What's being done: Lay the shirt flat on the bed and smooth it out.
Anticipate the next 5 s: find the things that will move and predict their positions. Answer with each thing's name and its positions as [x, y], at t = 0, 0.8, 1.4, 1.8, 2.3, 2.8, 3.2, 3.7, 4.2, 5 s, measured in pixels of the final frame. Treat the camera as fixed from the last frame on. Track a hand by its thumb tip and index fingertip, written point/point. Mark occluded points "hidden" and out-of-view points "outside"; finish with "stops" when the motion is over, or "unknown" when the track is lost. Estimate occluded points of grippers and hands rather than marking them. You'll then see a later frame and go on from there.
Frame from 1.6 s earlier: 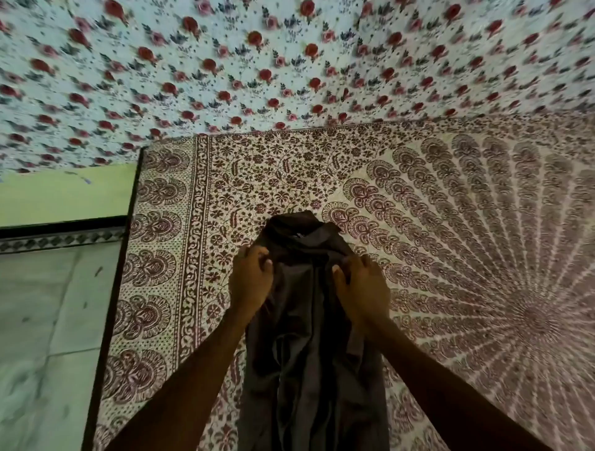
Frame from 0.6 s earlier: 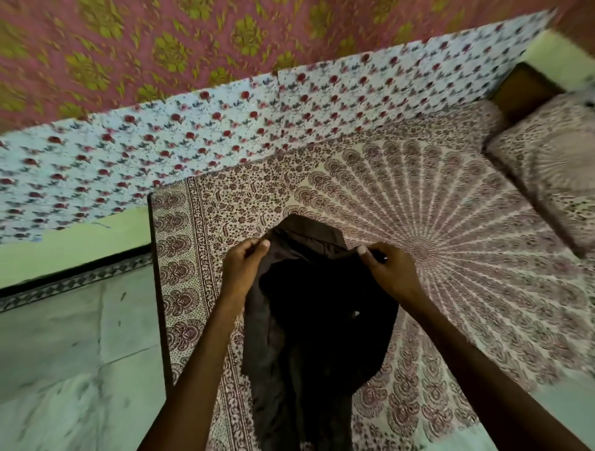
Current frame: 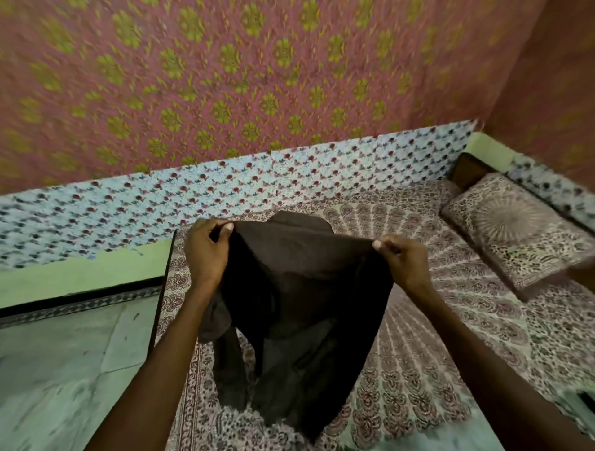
dark brown long-sleeved shirt: [302, 321] [371, 326] [363, 326] [370, 322] [362, 340] [375, 345] [376, 339] [343, 306] [331, 295] [320, 278]
left hand: [229, 224]/[229, 225] [247, 193]/[239, 204] [250, 183]/[241, 193] [260, 196]/[251, 210] [260, 233]/[261, 244] [282, 244]/[268, 262] [276, 251]/[266, 261] [267, 244]/[267, 243] [284, 256]/[285, 245] [297, 246]/[285, 234]
right hand: [375, 243]/[383, 258] [453, 209]/[450, 224] [461, 203]/[473, 221] [454, 202]/[473, 219] [444, 274]/[441, 264] [468, 237]/[457, 224] [489, 251]/[487, 235] [398, 234]/[394, 235] [371, 257]/[372, 254] [337, 239]/[343, 229]

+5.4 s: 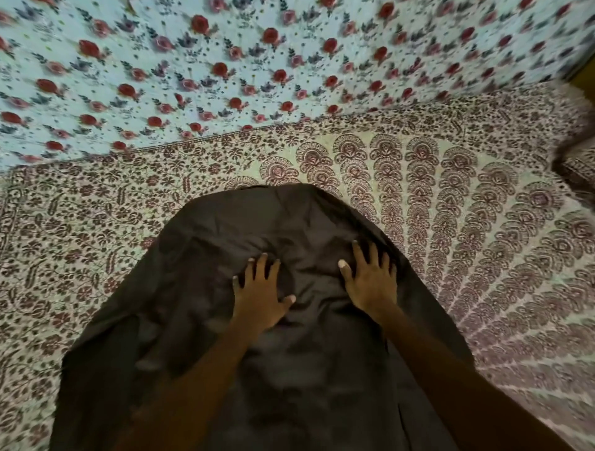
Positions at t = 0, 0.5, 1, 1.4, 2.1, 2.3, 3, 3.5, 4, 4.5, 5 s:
dark brown long-sleeved shirt: [284, 349] [291, 342] [272, 310] [272, 319] [272, 322] [271, 325] [267, 325] [262, 322] [270, 321] [267, 327] [270, 323]
left hand: [295, 295]/[279, 260] [256, 227]/[248, 215] [243, 189]/[228, 180] [241, 208]/[214, 181] [247, 224]/[235, 202] [239, 217]/[230, 201] [171, 245]/[164, 254] [167, 229]/[168, 239] [148, 224]/[139, 224] [188, 249]/[177, 229] [267, 242]/[260, 215]
right hand: [342, 264]/[356, 244] [339, 231]/[340, 215] [289, 188]/[298, 179] [278, 212]/[282, 199] [261, 224]/[279, 200] [259, 221]/[280, 200] [185, 241]/[201, 218] [188, 253]/[206, 222] [189, 256]/[207, 225] [215, 231]/[224, 208] [309, 221]/[328, 211]

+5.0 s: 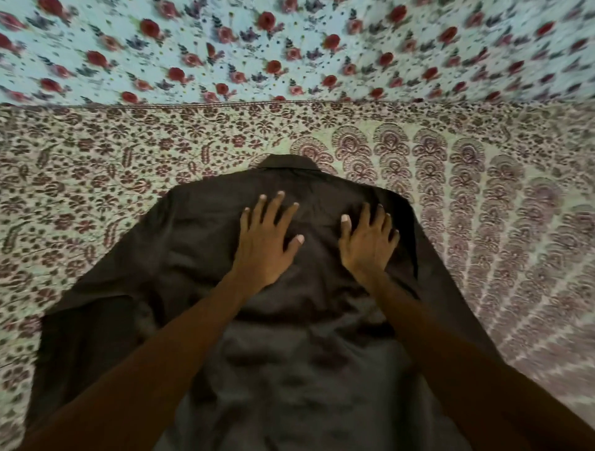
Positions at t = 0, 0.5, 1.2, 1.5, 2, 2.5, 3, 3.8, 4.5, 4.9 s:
dark brown long-sleeved shirt: [293, 325] [287, 321] [289, 335] [295, 346] [296, 354] [299, 361] [311, 372] [318, 441] outside outside
left hand: [301, 235]/[295, 202] [342, 252]/[335, 215] [345, 258]/[342, 215] [385, 333]/[368, 289] [386, 339]/[364, 286] [391, 341]/[367, 287] [392, 344]/[378, 299] outside outside outside
right hand: [348, 216]/[367, 207] [397, 215]/[398, 201] [422, 235]/[423, 221] [438, 311]/[446, 289] [476, 302]/[470, 267] [494, 342]/[489, 310] [499, 360]/[487, 333] outside outside outside

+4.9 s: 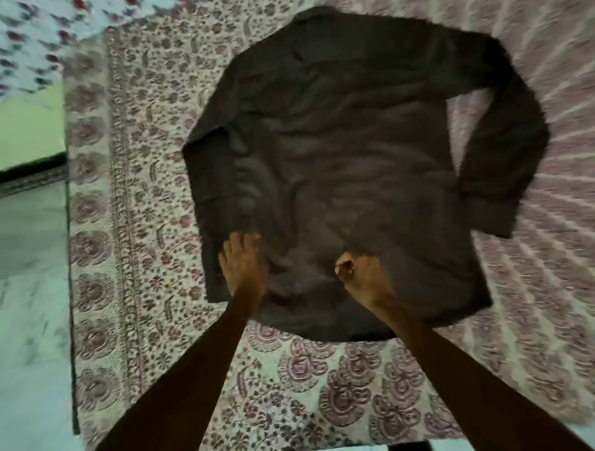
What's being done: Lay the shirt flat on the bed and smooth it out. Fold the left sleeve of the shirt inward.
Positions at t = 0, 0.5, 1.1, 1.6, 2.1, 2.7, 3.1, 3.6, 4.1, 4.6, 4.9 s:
dark brown long-sleeved shirt: [349, 181] [313, 189] [310, 186] [308, 187] [293, 169] [261, 155] [261, 141] [274, 136] [269, 129] [231, 130] [193, 127]
left hand: [256, 255]/[254, 241] [160, 260]/[138, 249] [211, 267]/[218, 269] [177, 238]/[161, 226] [147, 230]/[158, 236] [88, 159]/[88, 160] [54, 144]/[39, 122] [124, 151]/[107, 146] [90, 132]/[85, 135] [72, 157]/[64, 154] [52, 157]/[57, 176]
right hand: [342, 265]/[343, 271] [227, 319]/[243, 294] [230, 323]/[236, 312] [225, 253]/[234, 258] [204, 188]/[207, 188] [178, 133]/[179, 123] [186, 154]/[179, 146] [173, 130]/[184, 111] [158, 128]/[170, 106] [123, 165]/[111, 157] [119, 169]/[107, 162]

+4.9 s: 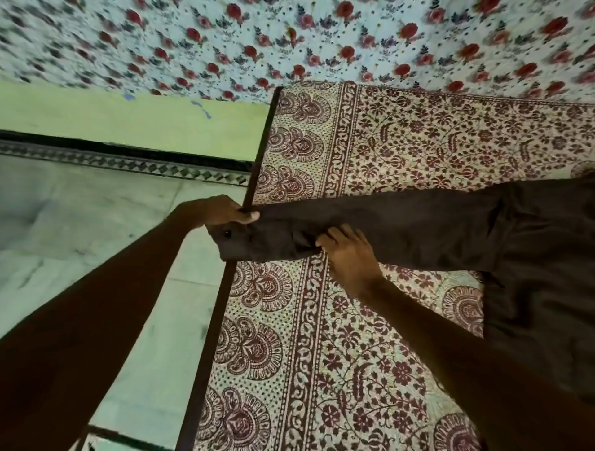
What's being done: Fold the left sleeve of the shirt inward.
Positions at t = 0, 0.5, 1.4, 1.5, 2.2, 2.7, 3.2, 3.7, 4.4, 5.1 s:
dark brown long-sleeved shirt: [541, 298] [538, 308] outside outside outside [580, 300] [539, 289] [559, 308] outside outside
left hand: [262, 214]/[241, 229] [289, 233]/[281, 211] [394, 238]/[376, 210] [396, 234]/[382, 209] [436, 221]/[417, 196] [352, 228]/[334, 205] [289, 241]/[273, 213] [277, 253]/[257, 222] [328, 278]/[326, 251] [460, 356]/[461, 356]
right hand: [336, 262]/[322, 245] [359, 252]/[357, 238] [486, 277]/[497, 254] [497, 269]/[500, 254] [474, 207]/[487, 187] [370, 219]/[382, 195] [351, 220]/[370, 197] [349, 242]/[361, 213] [449, 289]/[459, 263] [497, 380]/[493, 377]

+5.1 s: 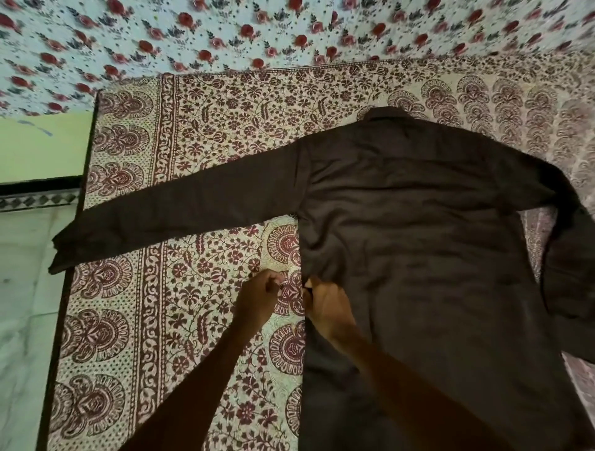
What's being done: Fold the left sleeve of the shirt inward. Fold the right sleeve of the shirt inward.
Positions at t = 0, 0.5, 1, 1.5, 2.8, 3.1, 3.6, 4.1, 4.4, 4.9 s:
dark brown long-sleeved shirt: [418, 270] [427, 288] [433, 302] [436, 298] [431, 281] [482, 259] [516, 226] [521, 205] [544, 200] [554, 198]
left hand: [277, 278]/[282, 279] [326, 383]/[307, 386] outside/[276, 439] outside/[485, 421] [538, 295]/[530, 290] [549, 242]/[547, 233] [573, 197]/[560, 189] [586, 187]/[583, 173] outside/[592, 175] outside/[593, 185]
right hand: [303, 287]/[307, 287] [330, 399]/[336, 395] outside/[392, 449] [592, 438]/outside [592, 280]/outside outside outside outside outside outside

